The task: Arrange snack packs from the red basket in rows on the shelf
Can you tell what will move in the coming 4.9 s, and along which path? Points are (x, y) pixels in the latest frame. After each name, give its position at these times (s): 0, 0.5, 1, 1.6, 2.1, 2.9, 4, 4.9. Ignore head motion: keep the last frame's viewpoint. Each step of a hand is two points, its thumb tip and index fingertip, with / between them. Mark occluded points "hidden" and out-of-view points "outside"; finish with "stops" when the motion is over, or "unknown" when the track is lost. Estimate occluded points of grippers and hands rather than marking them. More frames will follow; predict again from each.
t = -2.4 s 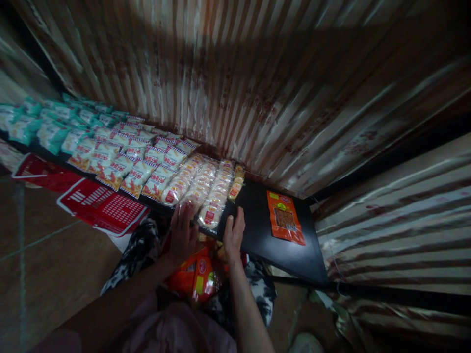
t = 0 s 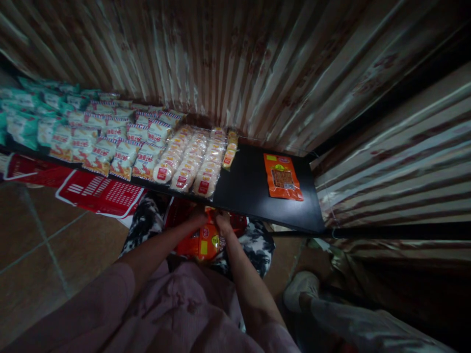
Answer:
small yellow snack pack: hidden hidden (211, 213) (210, 219) (210, 219) (211, 222) stops
left hand: (211, 213)/(213, 211) (210, 210)/(210, 209) (208, 214)/(211, 211) (200, 219)/(205, 213) (198, 226)/(205, 220) (203, 226)/(208, 223) (209, 230)/(212, 228) (210, 229)/(212, 228)

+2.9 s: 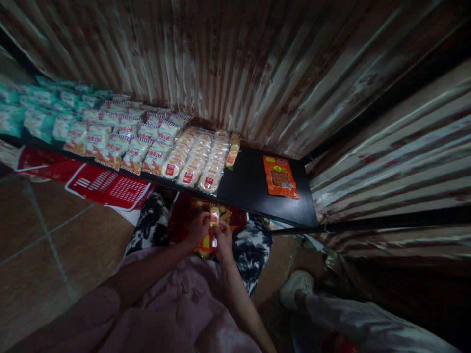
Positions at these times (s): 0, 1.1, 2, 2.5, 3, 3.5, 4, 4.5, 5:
small yellow snack pack: (214, 216) (212, 215) (214, 217) (222, 212) (230, 206) (234, 189) (238, 179) (237, 171) (235, 163)
left hand: (207, 220)/(212, 217) (212, 223)/(215, 221) (214, 221)/(216, 221) (223, 220)/(217, 219) (221, 216)/(223, 215) (224, 202)/(230, 196) (233, 196)/(237, 187) (238, 188)/(240, 180) (239, 180)/(240, 171)
right hand: (215, 225)/(218, 223) (215, 229)/(215, 226) (221, 226)/(220, 220) (224, 224)/(224, 219) (227, 217)/(231, 213) (235, 199)/(236, 195) (238, 188)/(238, 185) (238, 181)/(236, 177) (237, 173)/(235, 169)

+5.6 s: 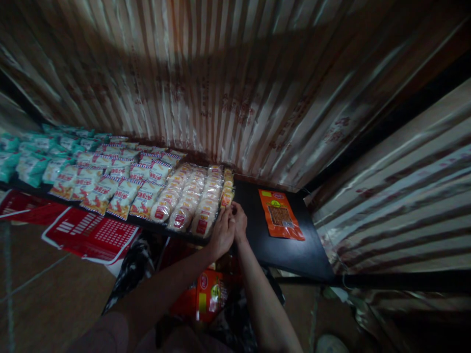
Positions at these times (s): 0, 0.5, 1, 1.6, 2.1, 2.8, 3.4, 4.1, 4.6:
bunch of orange snack pouches: (203, 296) (203, 296) (203, 296) (203, 296) (203, 296) (203, 296) (199, 287) (198, 283) (196, 287)
left hand: (231, 220)/(231, 208) (232, 218)/(231, 208) (232, 217)/(231, 207) (233, 219)/(230, 207) (234, 224)/(232, 210) (225, 279)/(228, 258) (196, 324)/(198, 292) (179, 290)/(182, 287) (179, 274)/(178, 259)
right hand: (229, 207)/(229, 204) (228, 209)/(228, 204) (232, 211)/(229, 204) (233, 202)/(230, 194) (235, 205)/(234, 198) (232, 250)/(226, 239) (208, 288)/(209, 275) (212, 282)/(213, 275) (213, 280)/(214, 273)

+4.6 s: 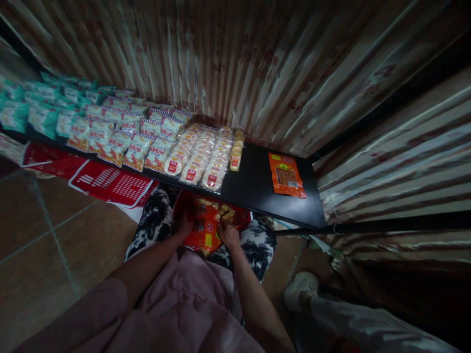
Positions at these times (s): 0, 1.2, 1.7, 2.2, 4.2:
bunch of orange snack pouches: (205, 231) (210, 225) (208, 226) (210, 225) (225, 213)
left hand: (191, 220)/(190, 210) (196, 211)/(198, 213) unknown
right hand: (220, 226)/(220, 222) (196, 231)/(194, 227) (199, 227)/(198, 221) (210, 235)/(212, 227) (218, 229)/(225, 214)

